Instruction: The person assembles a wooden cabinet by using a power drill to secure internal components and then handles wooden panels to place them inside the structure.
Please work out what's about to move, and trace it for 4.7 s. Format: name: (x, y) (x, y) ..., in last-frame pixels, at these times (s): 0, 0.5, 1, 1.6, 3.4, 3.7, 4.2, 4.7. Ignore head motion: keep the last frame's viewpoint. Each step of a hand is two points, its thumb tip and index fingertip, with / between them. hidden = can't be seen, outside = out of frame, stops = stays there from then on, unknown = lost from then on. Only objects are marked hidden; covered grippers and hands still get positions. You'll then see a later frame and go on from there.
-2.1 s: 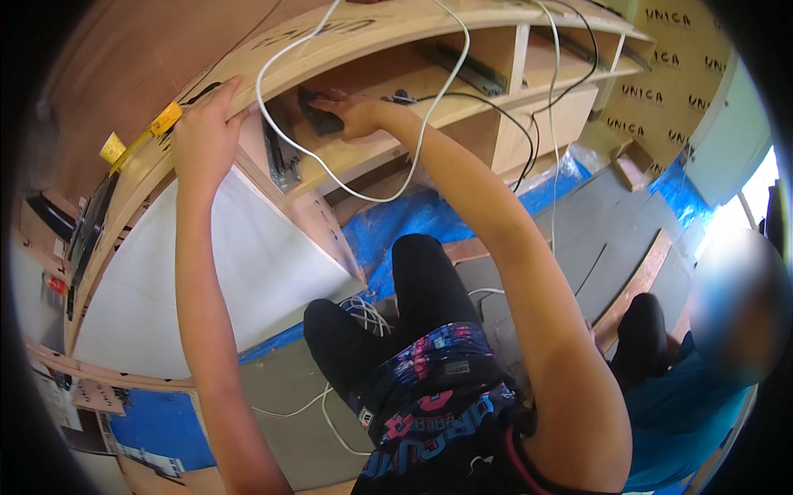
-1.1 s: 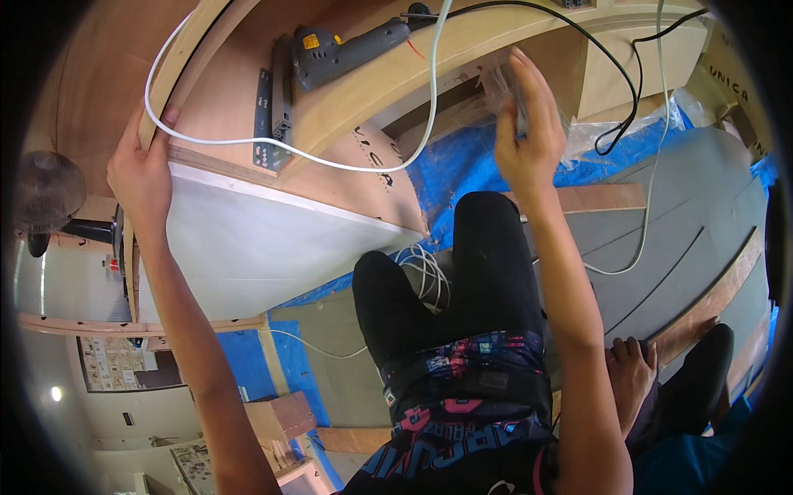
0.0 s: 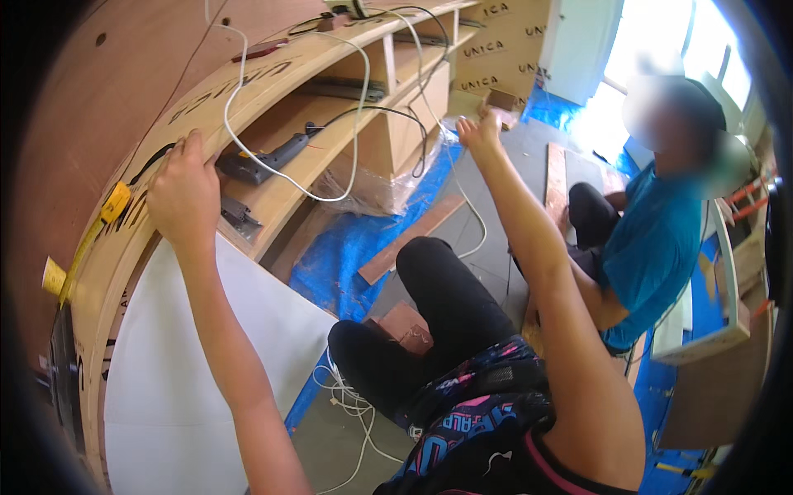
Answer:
stack of long notched plywood panels: (403, 329) (403, 329) (403, 329) (403, 329) (412, 332) (412, 338) (410, 339) (437, 289)
left hand: (207, 157)/(197, 135) (207, 156)/(196, 139) (204, 157)/(192, 136) (201, 160)/(191, 135) (191, 153)/(184, 137) (198, 159)/(191, 138) (196, 152)/(191, 138) (200, 139)/(202, 139)
right hand: (489, 103)/(471, 110) (461, 228)/(453, 208) (413, 392)/(400, 394) (434, 300)/(422, 266) (442, 350)/(444, 335) (439, 359)/(442, 338) (431, 359)/(436, 340) (453, 282)/(467, 264)

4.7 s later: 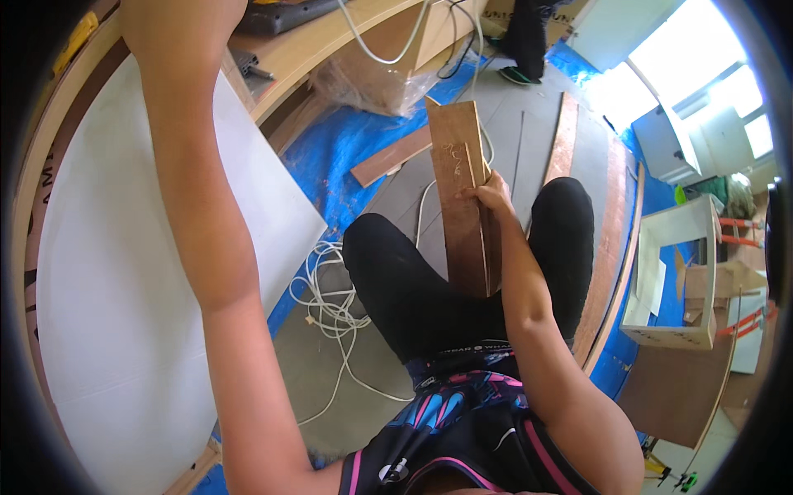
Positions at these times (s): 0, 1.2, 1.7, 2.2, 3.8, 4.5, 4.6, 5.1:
stack of long notched plywood panels: (462, 198) (611, 52) (587, 45) (587, 47) (559, 44) (484, 29) (481, 30) (511, 23)
curved plywood panel with pointed ends: (492, 247) (554, 108) (552, 87) (563, 71) (564, 233) (556, 206) (557, 203) (562, 199)
left hand: outside (540, 104)/(495, 25) (556, 69)/(525, 37) (570, 32)/(554, 27) (521, 12)/(510, 17) outside outside (490, 11)/(466, 3)
right hand: (464, 197)/(479, 182) (592, 57)/(589, 41) (587, 54)/(577, 36) (582, 33)/(575, 30) (576, 195)/(573, 196) (553, 219)/(574, 209) (554, 218)/(574, 209) (568, 224)/(582, 229)

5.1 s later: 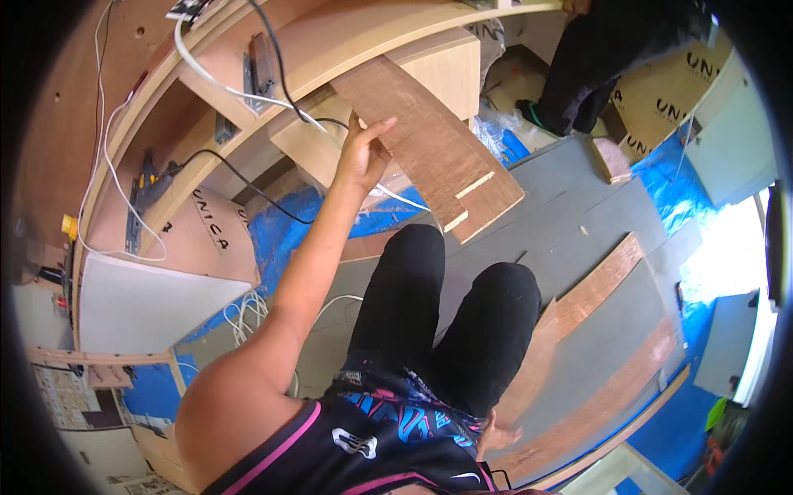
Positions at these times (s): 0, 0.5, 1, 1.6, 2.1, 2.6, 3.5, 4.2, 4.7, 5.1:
stack of long notched plywood panels: (421, 142) (415, 136) (412, 129) (402, 143) (397, 148) (414, 129) (411, 113) stops
curved plywood panel with pointed ends: (525, 377) (536, 349) (639, 316) (553, 209) (538, 240) (579, 312) (539, 377) (544, 372) stops
left hand: (389, 120)/(377, 100) (393, 125)/(371, 95) (393, 116)/(374, 91) (368, 115)/(389, 105) (393, 111)/(392, 101) (393, 115)/(391, 106) (375, 86)/(383, 84) (334, 159)/(361, 170) (354, 224)/(369, 213) (350, 257)/(375, 245)
right hand: (499, 410)/(520, 422) (512, 377)/(517, 390) (662, 359)/(656, 356) (637, 226)/(623, 231) (606, 264)/(600, 265) (624, 372)/(607, 376) (535, 405)/(531, 410) (506, 380)/(542, 383) (503, 387)/(535, 379) (499, 390)/(539, 383)

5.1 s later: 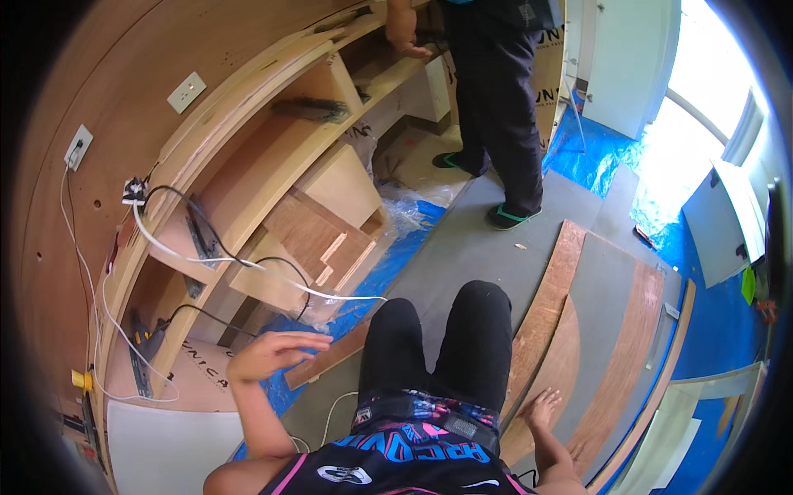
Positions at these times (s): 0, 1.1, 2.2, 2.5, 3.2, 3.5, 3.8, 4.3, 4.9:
left hand: (309, 354)/(326, 341) (287, 140)/(275, 110) (290, 150)/(275, 133) (285, 155)/(277, 133) (290, 132)/(263, 127) (284, 138)/(259, 121) (276, 150)/(255, 126) (262, 170)/(246, 151) (265, 170)/(247, 144)
right hand: (521, 413)/(554, 388) (544, 385)/(537, 368) (381, 22)/(385, 20) (415, 8)/(422, 11) (427, 13)/(438, 18) (429, 16)/(440, 21) (426, 14)/(436, 20) stops

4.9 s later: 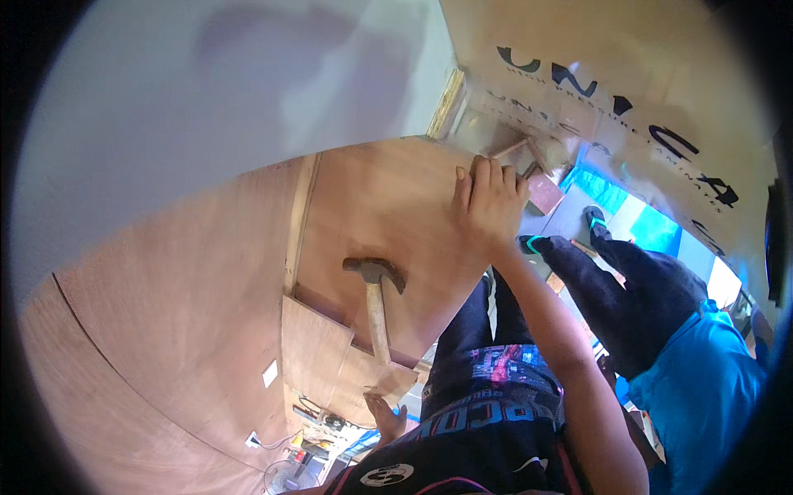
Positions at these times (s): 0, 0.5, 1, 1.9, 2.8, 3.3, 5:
left hand: (408, 407)/(376, 391) (383, 315)/(378, 305) (413, 139)/(393, 116) (434, 328)/(431, 322) (483, 317)/(481, 297) (373, 331)/(360, 327) (390, 396)/(387, 396)
right hand: (467, 174)/(482, 165) (468, 173)/(481, 166) (465, 170)/(481, 164) (464, 174)/(478, 168) (463, 171)/(476, 161) (465, 166)/(481, 155) (597, 178)/(594, 152)

